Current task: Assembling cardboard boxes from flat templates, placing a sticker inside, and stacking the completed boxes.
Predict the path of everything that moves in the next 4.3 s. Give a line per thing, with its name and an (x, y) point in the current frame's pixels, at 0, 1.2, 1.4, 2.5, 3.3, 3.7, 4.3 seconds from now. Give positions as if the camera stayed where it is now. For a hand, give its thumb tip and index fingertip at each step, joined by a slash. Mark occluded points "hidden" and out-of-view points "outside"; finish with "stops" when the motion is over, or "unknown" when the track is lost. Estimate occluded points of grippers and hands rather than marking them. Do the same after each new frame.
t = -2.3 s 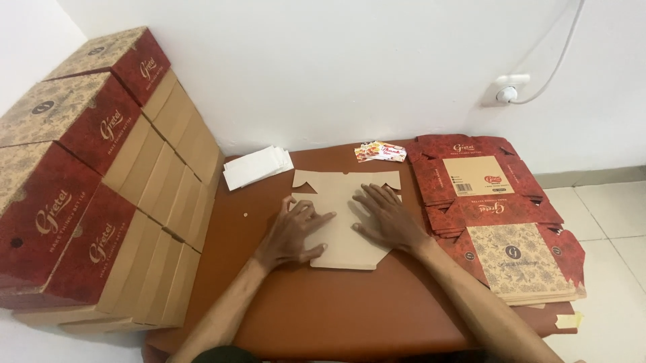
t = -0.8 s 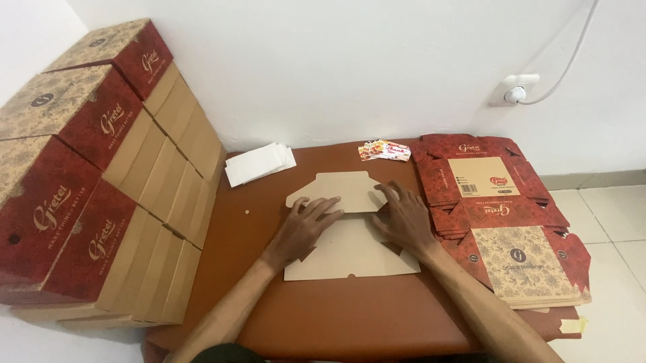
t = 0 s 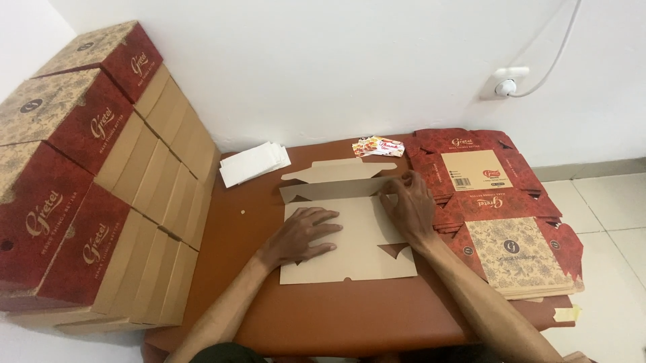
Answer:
left hand: (334, 246)/(339, 230) (335, 244)/(341, 228) (314, 216)/(316, 209) (326, 232)/(326, 215) (334, 259)/(333, 206) (329, 274)/(337, 223) (326, 271)/(336, 226)
right hand: (382, 197)/(389, 193) (357, 217)/(354, 218) (356, 222)/(351, 209) (352, 235)/(350, 210) (365, 201)/(373, 180) (367, 197)/(378, 170) (366, 202)/(369, 183)

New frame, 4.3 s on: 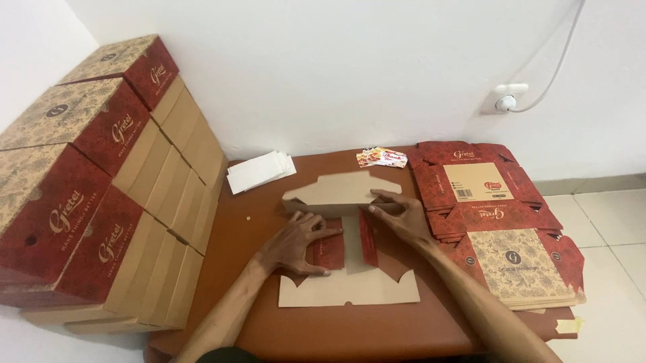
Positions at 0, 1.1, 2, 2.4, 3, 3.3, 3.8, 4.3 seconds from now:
red and brown cardboard box: (348, 239) (370, 200) (367, 197) (366, 203) (368, 203) (357, 204) (348, 215) (340, 214)
left hand: (328, 278)/(339, 233) (335, 278)/(338, 238) (331, 230)/(308, 196) (311, 219)/(294, 186) (311, 225)/(322, 205) (303, 209)/(300, 186) (297, 231)/(304, 232) (303, 256)/(310, 251)
right hand: (369, 210)/(372, 192) (368, 227)/(356, 202) (341, 263)/(331, 231) (347, 264)/(336, 241) (345, 263)/(334, 237) (348, 264)/(327, 234) (354, 265)/(346, 252) (380, 226)/(375, 229)

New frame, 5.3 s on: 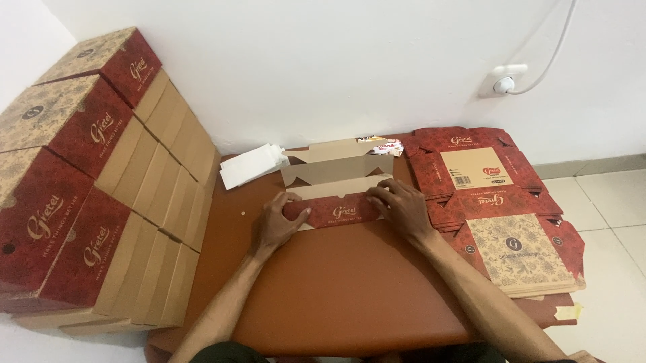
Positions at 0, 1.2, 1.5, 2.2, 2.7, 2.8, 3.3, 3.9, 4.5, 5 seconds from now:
red and brown cardboard box: (339, 197) (344, 198) (347, 203) (357, 221) (362, 183) (364, 180) (360, 172) (368, 171) (359, 175) (352, 184)
left hand: (309, 210)/(300, 201) (313, 245)/(325, 241) (313, 254)/(324, 246) (309, 268)/(322, 261) (309, 221)/(319, 206) (319, 232)/(324, 208) (339, 246)/(346, 233) (311, 214)/(311, 206) (307, 209)/(311, 200) (323, 216)/(325, 209)
right hand: (370, 195)/(371, 192) (413, 173)/(402, 168) (385, 187)/(398, 161) (383, 183)/(382, 166) (422, 175)/(421, 159) (415, 178)/(420, 164) (406, 192)/(414, 175) (434, 172)/(437, 169) (363, 205)/(359, 198) (345, 216)/(338, 206)

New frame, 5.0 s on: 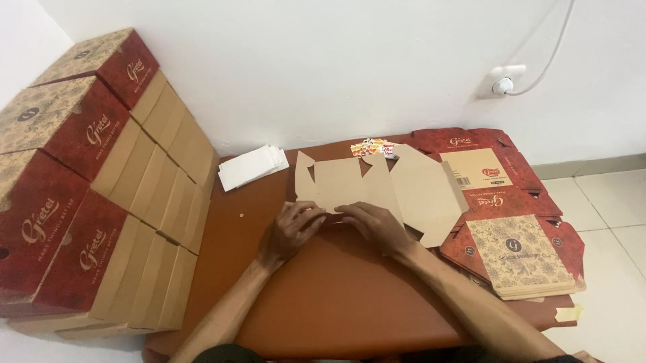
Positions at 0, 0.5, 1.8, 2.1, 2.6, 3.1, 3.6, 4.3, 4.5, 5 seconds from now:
red and brown cardboard box: (351, 187) (352, 186) (344, 185) (343, 184) (339, 185) (322, 209) (327, 211) (327, 215) (333, 212) (333, 199)
left hand: (322, 219)/(324, 212) (337, 225)/(335, 215) (332, 220)/(332, 211) (330, 221)/(331, 211) (335, 229)/(335, 221) (313, 239)/(314, 232) (297, 246)/(303, 221) (313, 226)/(313, 213) (313, 225)/(311, 212) (338, 250)/(329, 224)
right hand: (344, 219)/(337, 210) (342, 222)/(337, 210) (358, 211)/(358, 208) (348, 211)/(345, 208) (341, 222)/(343, 218) (352, 226)/(346, 229) (350, 234)/(359, 231) (353, 227)/(357, 213) (330, 256)/(339, 240) (374, 196)/(373, 192)

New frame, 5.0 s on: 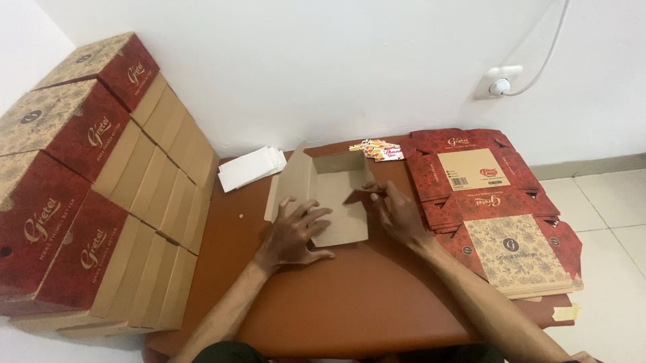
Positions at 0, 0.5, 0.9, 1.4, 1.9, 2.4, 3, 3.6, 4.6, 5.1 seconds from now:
red and brown cardboard box: (331, 200) (324, 186) (332, 186) (336, 187) (333, 189) (338, 183) (331, 188) (329, 188) (332, 191) (332, 193)
left hand: (336, 250)/(327, 225) (314, 212)/(315, 206) (326, 219)/(328, 208) (327, 224)/(330, 205) (328, 233)/(330, 206) (298, 230)/(316, 216) (319, 216)/(321, 209) (328, 217)/(333, 211) (333, 223)/(337, 209) (326, 222)/(327, 218)
right hand: (372, 197)/(370, 192) (369, 206)/(367, 199) (357, 207)/(369, 205) (351, 213)/(356, 210) (349, 213)/(353, 203) (365, 202)/(371, 200) (356, 210)/(361, 206) (346, 220)/(353, 212) (338, 219)/(340, 214) (338, 222)/(342, 224)

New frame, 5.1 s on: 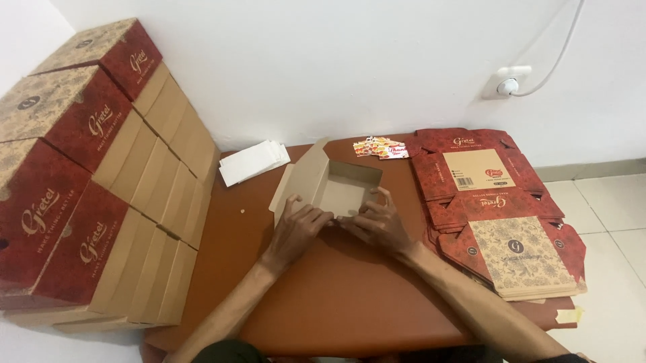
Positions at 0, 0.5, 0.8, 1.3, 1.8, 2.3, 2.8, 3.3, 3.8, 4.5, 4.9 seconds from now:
red and brown cardboard box: (338, 192) (333, 199) (334, 218) (334, 220) (335, 219) stops
colorful thank-you sticker: (393, 151) (393, 151) (393, 151) (388, 148) (380, 130) (312, 228) (324, 240) stops
white paper sheet: (248, 163) (248, 163) (248, 163) (248, 163) (248, 163) (248, 164) (249, 163) (251, 160) (322, 200) (331, 221) (331, 221)
left hand: (329, 220)/(331, 216) (306, 215)/(316, 215) (295, 210)/(301, 218) (297, 210)/(303, 216) (296, 211)/(304, 214) (240, 194)/(236, 171) (231, 187)/(228, 174) (235, 178)/(215, 164) (298, 200)/(291, 207) (284, 189)/(271, 170) (290, 194)/(271, 176)
right hand: (343, 221)/(347, 223) (377, 193)/(375, 185) (402, 182)/(397, 159) (393, 160)/(390, 151) (394, 133)/(392, 126) (332, 231)/(334, 222) (373, 188)/(364, 181) (372, 187)/(365, 175) (371, 188)/(362, 176) (365, 193)/(359, 180) (374, 186)/(403, 151)

